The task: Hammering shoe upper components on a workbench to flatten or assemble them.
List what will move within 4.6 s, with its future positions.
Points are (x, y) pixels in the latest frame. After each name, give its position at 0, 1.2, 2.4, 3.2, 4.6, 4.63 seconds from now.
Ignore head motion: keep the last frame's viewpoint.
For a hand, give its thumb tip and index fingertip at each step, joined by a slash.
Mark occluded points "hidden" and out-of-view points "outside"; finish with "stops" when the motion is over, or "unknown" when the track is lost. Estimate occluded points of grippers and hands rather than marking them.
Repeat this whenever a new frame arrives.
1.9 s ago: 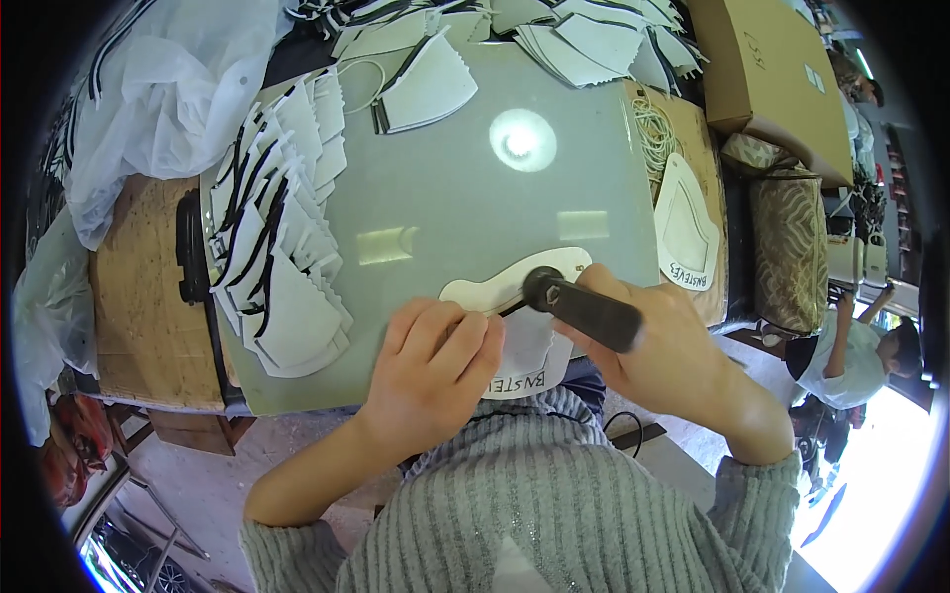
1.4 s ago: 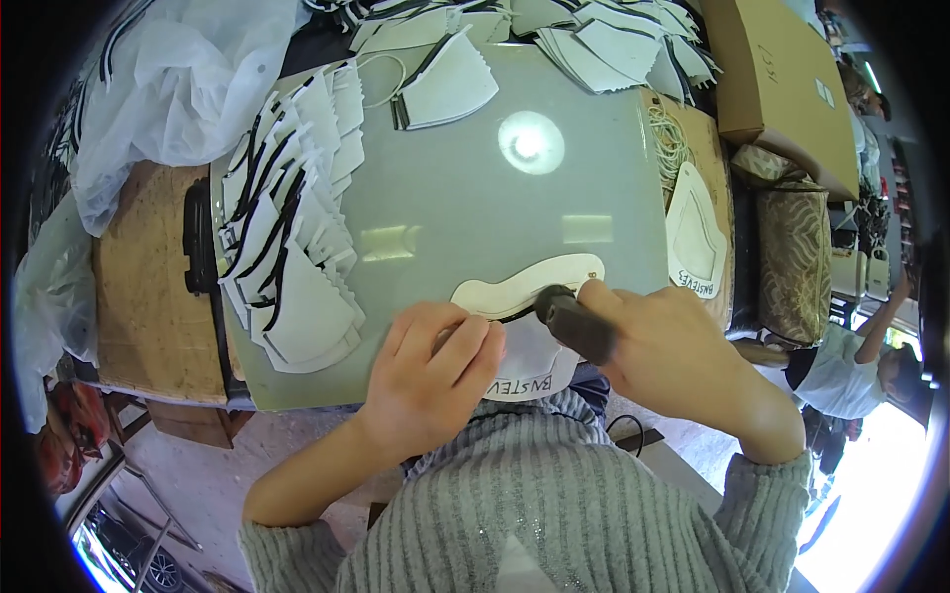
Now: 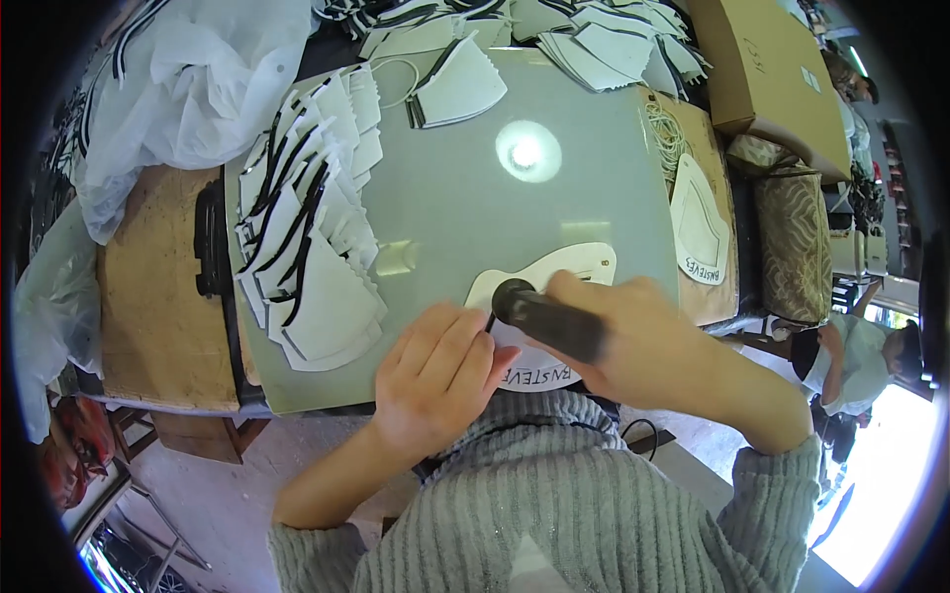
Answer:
dark metal hammer with wooden handle: (552, 322) (642, 266) (591, 375) (595, 368) (609, 274) (604, 275)
cream template marked BNSTEVE3: (536, 326) (529, 326) (557, 323) (555, 325) (547, 320) (547, 321)
white shoe upper piece with black trim: (531, 339) (533, 331) (558, 328) (558, 337) (547, 328) (548, 329)
left hand: (504, 349)/(482, 343) (483, 353)/(490, 317) (542, 303)/(549, 301) (556, 283)/(539, 281) (537, 364)/(520, 313) (541, 363)/(520, 312)
right hand: (549, 342)/(563, 321) (611, 296)/(634, 278) (614, 361)/(605, 329) (617, 357)/(618, 334) (583, 318)/(605, 281) (581, 318)/(603, 282)

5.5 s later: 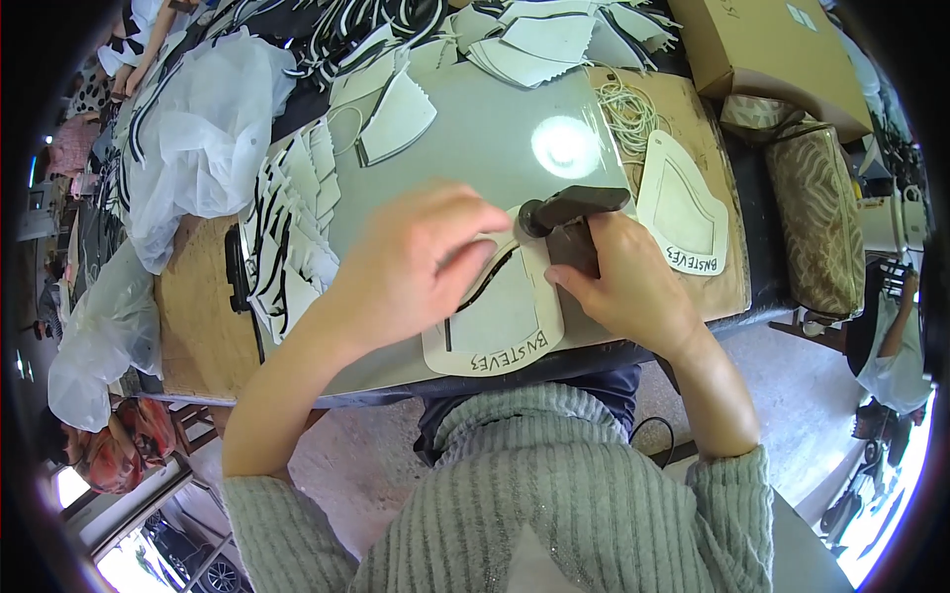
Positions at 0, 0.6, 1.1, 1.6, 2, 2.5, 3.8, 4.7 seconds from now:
dark metal hammer with wooden handle: (573, 211) (579, 205) (549, 205) (578, 232) (564, 236) (553, 231) (574, 182) (597, 122)
white shoe upper piece with black trim: (496, 311) (496, 311) (496, 311) (500, 310) (409, 287) (307, 262) (325, 340) (325, 340)
white shoe upper piece with black trim: (398, 119) (398, 119) (398, 119) (398, 119) (398, 119) (398, 119) (476, 169) (510, 220)
left hand: (482, 253)/(507, 236) (480, 240)/(468, 226) (434, 270)/(432, 254) (546, 329)/(549, 319) (527, 323)/(538, 318) (365, 341)/(363, 346) (485, 185)/(485, 108) (478, 167)/(432, 118)
right hand: (561, 270)/(574, 228) (560, 236)/(596, 232) (542, 236)/(574, 222) (582, 284)/(583, 236) (567, 288)/(573, 230) (543, 277)/(562, 220) (574, 215)/(584, 186) (553, 174)/(578, 150)

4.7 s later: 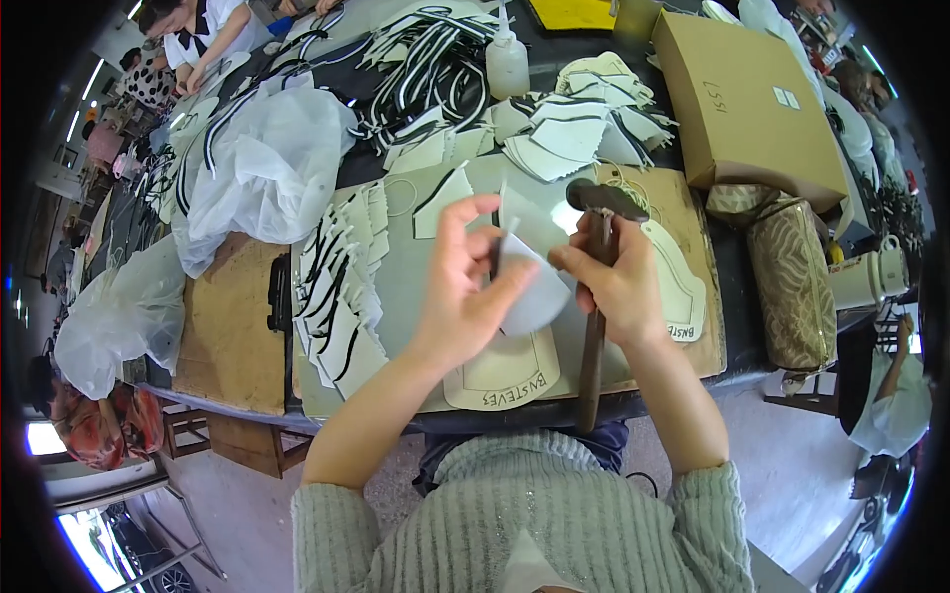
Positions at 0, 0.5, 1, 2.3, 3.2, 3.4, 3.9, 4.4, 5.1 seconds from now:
dark metal hammer with wooden handle: (603, 215) (587, 339) (586, 337) (575, 346) (572, 334) (585, 325) (580, 331) (571, 329) (575, 319)
cream template marked BNSTEVE3: (503, 360) (501, 353) (505, 350) (502, 352) (522, 351) stops
white shoe upper piece with black trim: (528, 288) (504, 353) (509, 351) (502, 356) (524, 354) stops
white shoe upper piece with black trim: (531, 222) (564, 236) stops
left hand: (511, 244)/(481, 202) (525, 338)/(526, 296) (512, 359)/(512, 287) (478, 366)/(477, 311) (521, 425)/(531, 377) (526, 384)/(520, 343) (526, 351)/(530, 324) stops
right hand: (565, 254)/(587, 236) (562, 369)/(557, 358) (561, 364)/(558, 355) (549, 364)/(544, 352) (574, 341)/(579, 329) (572, 341)/(577, 327) (586, 349)/(593, 327) (580, 339)/(592, 319) (583, 337)/(591, 316)

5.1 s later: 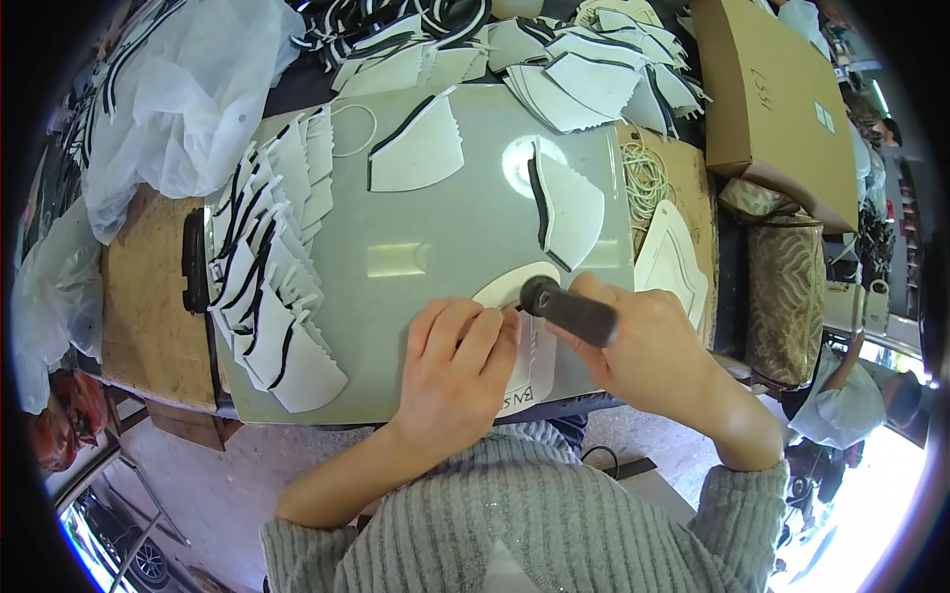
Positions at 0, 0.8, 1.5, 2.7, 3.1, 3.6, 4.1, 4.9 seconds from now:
dark metal hammer with wooden handle: (570, 311) (584, 308) (560, 319) (578, 303) (574, 311) (595, 306) (564, 321) (550, 326)
left hand: (502, 346)/(510, 321) (499, 346)/(503, 326) (495, 347)/(497, 321) (481, 365)/(488, 331) (499, 327)/(493, 321) (488, 361)/(497, 332) (490, 366)/(496, 331) (487, 355)/(493, 334)
right hand: (577, 334)/(591, 312) (568, 337)/(585, 315) (567, 334)/(586, 313) (559, 323)/(560, 304) (563, 327)/(575, 315) (563, 330)/(577, 317) (563, 336)/(571, 320) (558, 349)/(576, 332)

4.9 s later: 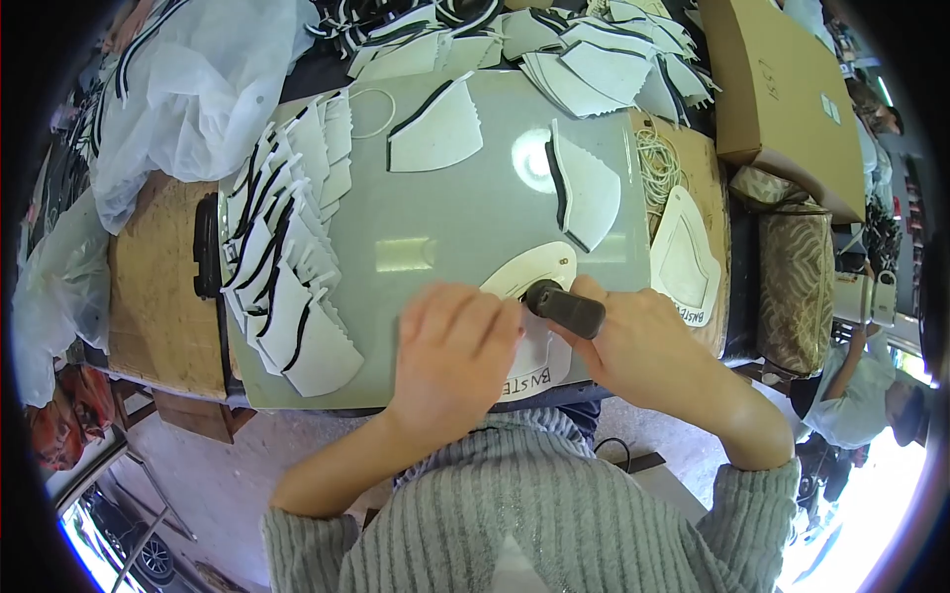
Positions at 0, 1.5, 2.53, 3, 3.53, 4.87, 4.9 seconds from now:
dark metal hammer with wooden handle: (566, 308) (570, 319) (574, 319) (573, 320) (577, 321) (537, 340) (536, 339)
left hand: (503, 338)/(509, 316) (502, 344)/(504, 329) (483, 355)/(486, 321) (489, 365)/(495, 346) (475, 363)/(476, 335) (462, 370)/(467, 355) (461, 374)/(466, 356)
right hand: (574, 331)/(591, 313) (567, 339)/(563, 318) (563, 335)/(568, 321) (550, 348)/(558, 329) (566, 339)/(580, 322) (554, 356)/(564, 333) (553, 355)/(564, 331)

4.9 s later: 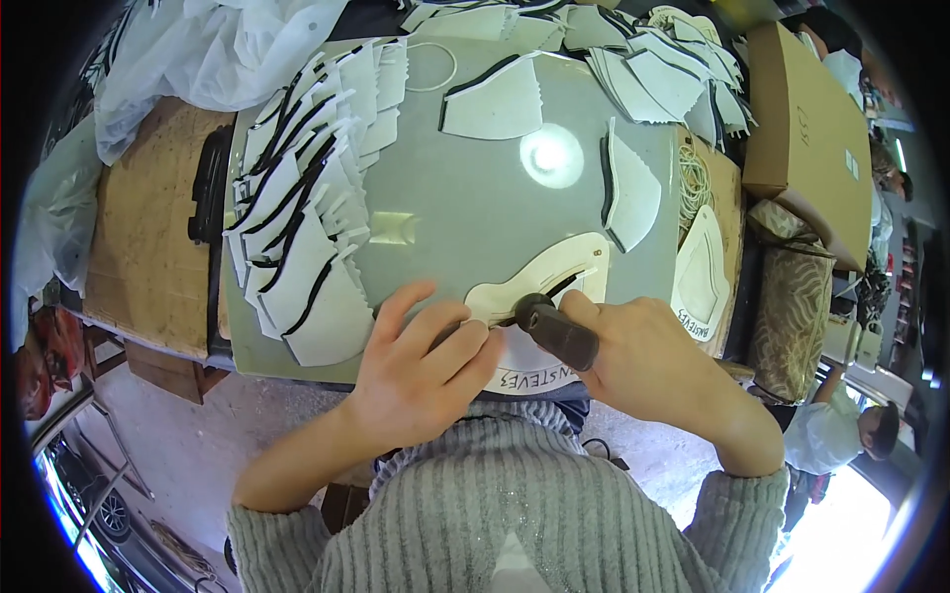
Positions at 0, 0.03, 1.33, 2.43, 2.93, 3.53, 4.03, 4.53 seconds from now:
dark metal hammer with wooden handle: (558, 332) (558, 331) (591, 334) (643, 252) (644, 288) (648, 311) (644, 304) (637, 298)
white shoe upper piece with black trim: (531, 339) (531, 338) (529, 334) (535, 321) (546, 321) (545, 338) (543, 334) (529, 340)
left hand: (478, 353)/(488, 338) (476, 357)/(486, 339) (474, 343)/(463, 341) (471, 311)/(466, 302) (523, 312)/(532, 280) (527, 304)/(538, 302) (530, 298)/(535, 293) (533, 297)/(528, 293)
right hand: (572, 350)/(586, 328) (573, 349)/(586, 326) (551, 339)/(557, 319) (613, 283)/(614, 270) (647, 301)/(668, 284) (611, 322)/(654, 305) (612, 319)/(653, 301) (615, 311)/(648, 299)

